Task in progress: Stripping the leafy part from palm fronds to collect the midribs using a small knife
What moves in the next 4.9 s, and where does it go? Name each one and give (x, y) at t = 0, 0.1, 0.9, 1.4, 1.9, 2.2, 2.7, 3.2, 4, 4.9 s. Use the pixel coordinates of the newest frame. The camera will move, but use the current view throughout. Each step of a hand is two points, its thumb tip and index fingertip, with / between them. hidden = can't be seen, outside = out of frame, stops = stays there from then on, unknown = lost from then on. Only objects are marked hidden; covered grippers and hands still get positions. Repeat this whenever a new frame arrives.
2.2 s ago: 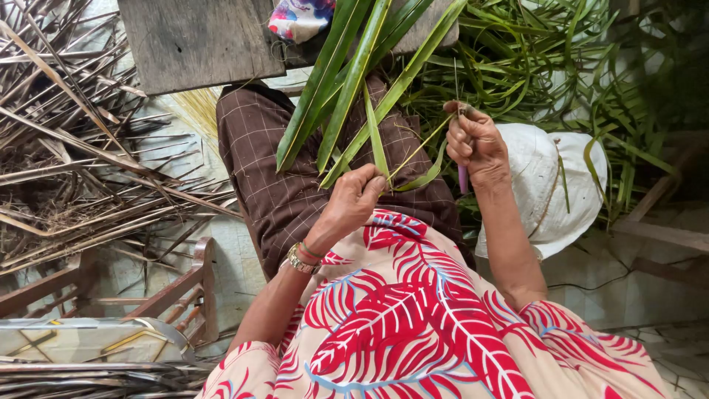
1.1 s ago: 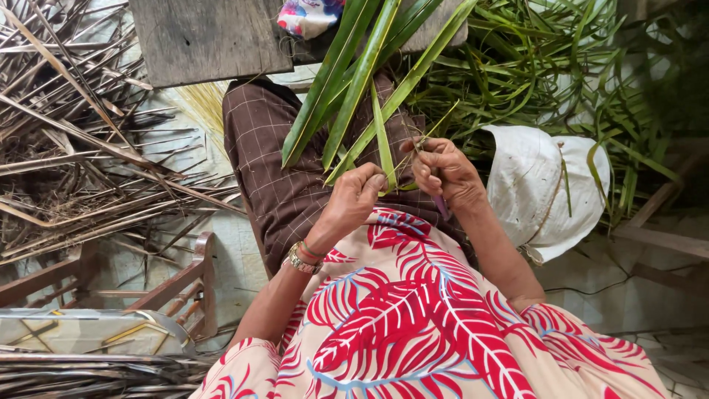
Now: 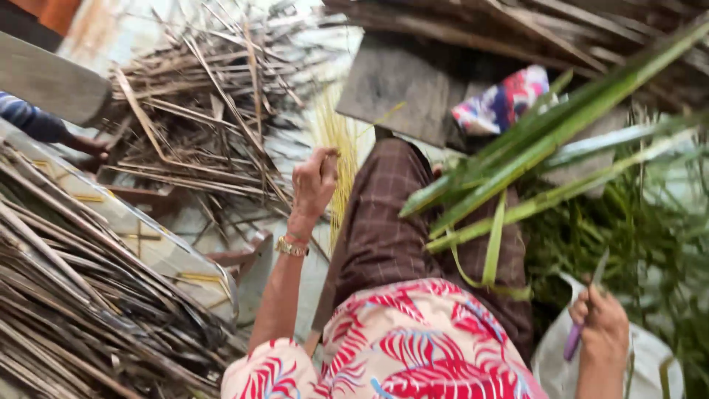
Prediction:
small knife with purple handle: (586, 304) (593, 315) (588, 301) (569, 283) (562, 271) (529, 265) (494, 244) (493, 241) (606, 239) (705, 395)
thin yellow-green palm midrib: (343, 150) (314, 169) hidden hidden hidden hidden hidden hidden hidden hidden
light green palm leaflet with midrib: (559, 133) (559, 133) (559, 133) (559, 133) (537, 151) (541, 154) (565, 160) (568, 161) (619, 202) (619, 171)
left hand: (337, 159)/(339, 155) (310, 167)/(317, 161) (315, 198)/(317, 197) (406, 175)/(408, 163) (465, 215)/(458, 204) (460, 210)/(455, 202) (470, 210)/(475, 203) (472, 204)/(469, 204) (455, 218)/(451, 219) (476, 188)/(479, 189)
right hand: (597, 286)/(588, 279) (601, 296)/(592, 285) (591, 281)/(585, 280) (575, 273)/(576, 273) (564, 266)/(563, 254) (530, 262)/(529, 253) (497, 253)/(493, 245) (495, 248)/(490, 244) (608, 214)/(610, 217) outside

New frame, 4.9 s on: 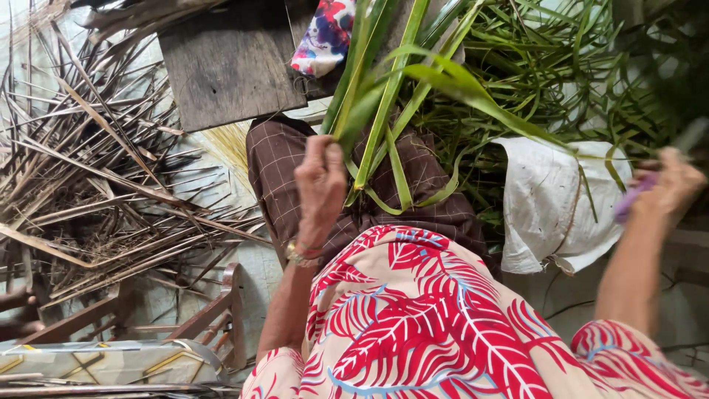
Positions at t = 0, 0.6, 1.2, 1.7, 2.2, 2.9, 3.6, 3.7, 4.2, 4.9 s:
small knife with purple handle: (662, 172) (464, 145) (518, 98) (502, 161) (456, 182) (472, 155) (474, 138) (476, 137) (480, 135) (502, 140)
light green palm leaflet with midrib: (382, 83) (516, 101) (482, 81) (478, 91) (486, 104) (471, 119) (443, 134) (437, 136) (408, 138) (66, 203)
left hand: (338, 146)/(342, 145) (453, 150)/(453, 151) (478, 160)/(484, 151) (448, 149)/(452, 155) (449, 156)/(456, 162) (427, 179)/(432, 186) (338, 214)/(344, 223) (323, 214)/(328, 220) (249, 218)/(254, 219) (93, 242)/(103, 247)
right hand: (665, 150)/(667, 155) (458, 134)/(458, 138) (511, 98)/(513, 105) (497, 160)/(498, 150) (452, 177)/(454, 157) (474, 142)/(472, 128) (481, 119)/(482, 113) (482, 118)/(484, 112) (488, 114)/(488, 108) (517, 124)/(513, 115)

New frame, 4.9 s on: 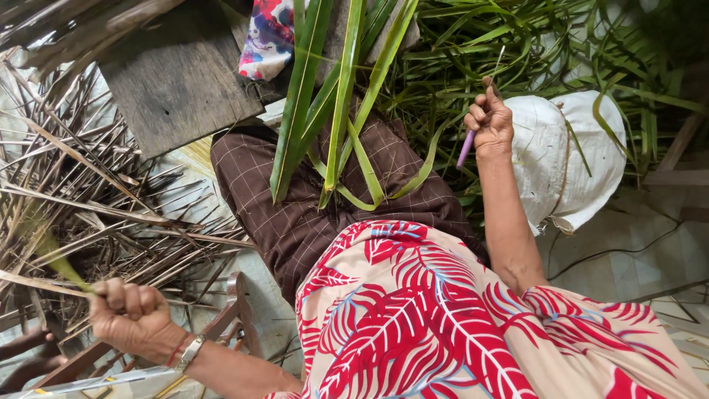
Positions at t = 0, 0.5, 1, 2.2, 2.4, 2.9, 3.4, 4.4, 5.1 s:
small knife with purple handle: (482, 106) (391, 174) (386, 170) (413, 139) (411, 139) (406, 147) (405, 148) (401, 151) (430, 130)
light green palm leaflet with midrib: (53, 257) (392, 72) (413, 75) (411, 109) (410, 108) (397, 125) (381, 146) (371, 167) (304, 211)
left hand: (87, 289)/(95, 293) (347, 162)/(353, 159) (369, 159)/(374, 160) (344, 202)/(347, 206) (334, 208)/(334, 206) (366, 164)/(372, 168) (357, 180)/(363, 181) (363, 176)/(369, 179) (291, 229)/(293, 229)
right hand: (494, 86)/(489, 77) (390, 184)/(377, 145) (390, 175)/(380, 148) (414, 129)/(410, 111) (411, 129)/(408, 111) (406, 135)/(403, 117) (404, 137)/(397, 119) (402, 145)/(396, 126) (433, 115)/(427, 98)

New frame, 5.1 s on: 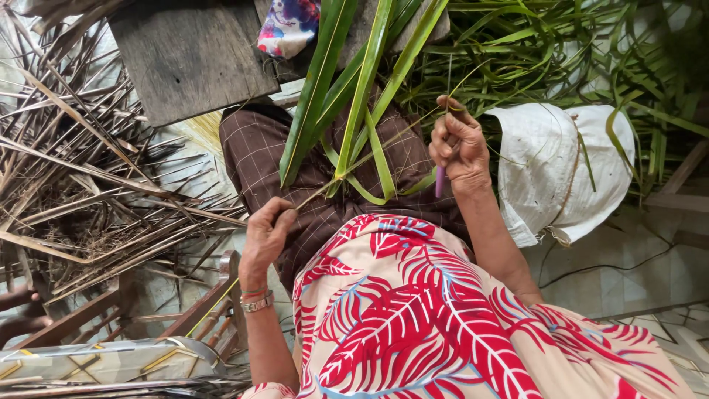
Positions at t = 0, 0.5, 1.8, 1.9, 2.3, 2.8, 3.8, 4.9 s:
small knife with purple handle: (445, 131) (496, 119) (389, 118) (389, 120) (380, 141) (397, 154) (493, 101) (508, 101)
light green palm leaflet with midrib: (310, 198) (189, 213) (250, 184) (250, 173) (334, 152) (325, 205) (329, 224) (332, 223)
left hand: (294, 215)/(297, 215) (195, 193)/(202, 195) (184, 222)/(182, 219) (214, 204)/(214, 200) (350, 141)/(352, 128) (369, 161)/(368, 160) (361, 186)/(366, 191) (365, 184)/(370, 190)
right hand: (450, 116)/(446, 98) (516, 87)/(515, 69) (387, 100)/(377, 85) (387, 102)/(378, 89) (375, 139)/(369, 123) (389, 152)/(388, 135) (498, 81)/(495, 77) (512, 80)/(508, 74)

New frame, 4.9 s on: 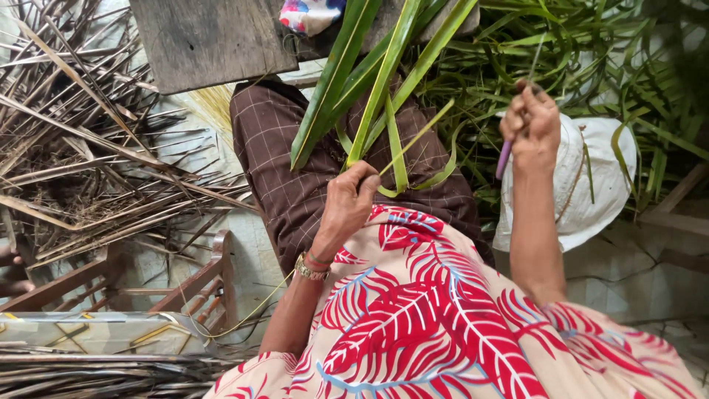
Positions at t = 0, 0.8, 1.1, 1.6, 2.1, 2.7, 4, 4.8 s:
small knife with purple handle: (521, 109) (455, 136) (473, 135) (475, 125) (477, 129) (482, 131) (363, 158) (379, 138)
light green palm leaflet with midrib: (338, 216) (335, 217) (344, 219) (238, 177) (122, 265) (221, 186) hidden hidden
dark green palm leaflet with midrib: (331, 80) (331, 80) (331, 80) (331, 80) (331, 80) (331, 80) (367, 58) (426, 38)
left hand: (375, 180)/(379, 186) (386, 178)/(385, 186) (384, 187)/(383, 193) (265, 161)/(266, 151) (81, 242)/(79, 238) (231, 195)/(224, 190) (307, 144)/(311, 138) (365, 149)/(364, 149)
right hand: (528, 88)/(524, 82) (456, 119)/(446, 113) (483, 98)/(479, 99) (477, 101)/(470, 99) (475, 102)/(467, 101) (479, 106)/(472, 105) (366, 167)/(366, 166) (382, 149)/(379, 147)

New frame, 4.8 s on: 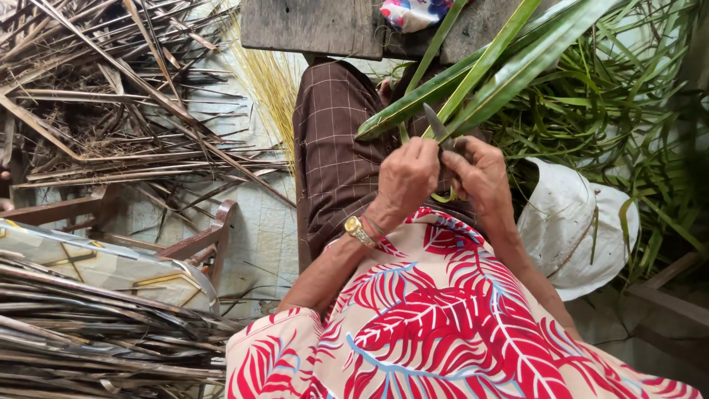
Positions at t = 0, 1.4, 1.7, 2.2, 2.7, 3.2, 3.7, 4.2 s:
small knife with purple handle: (448, 144) (529, 182) (550, 162) (516, 174) (575, 142) (504, 172) (494, 175) (508, 170)
dark green palm leaflet with midrib: (526, 64) (606, 98) (630, 109) (639, 115) (603, 84) (569, 95) (556, 95) (552, 107)
left hand: (434, 150)/(432, 150) (517, 132)/(522, 133) (532, 142)/(533, 143) (545, 142)/(546, 144) (517, 135)/(527, 142) (497, 145)/(502, 153) (490, 147)/(492, 155) (469, 171)/(468, 176)
right hand: (448, 155)/(444, 152) (541, 151)/(535, 142) (553, 146)/(537, 134) (521, 140)/(526, 146) (572, 132)/(579, 133) (503, 180)/(510, 149) (494, 176)/(501, 153) (513, 154)/(517, 134)

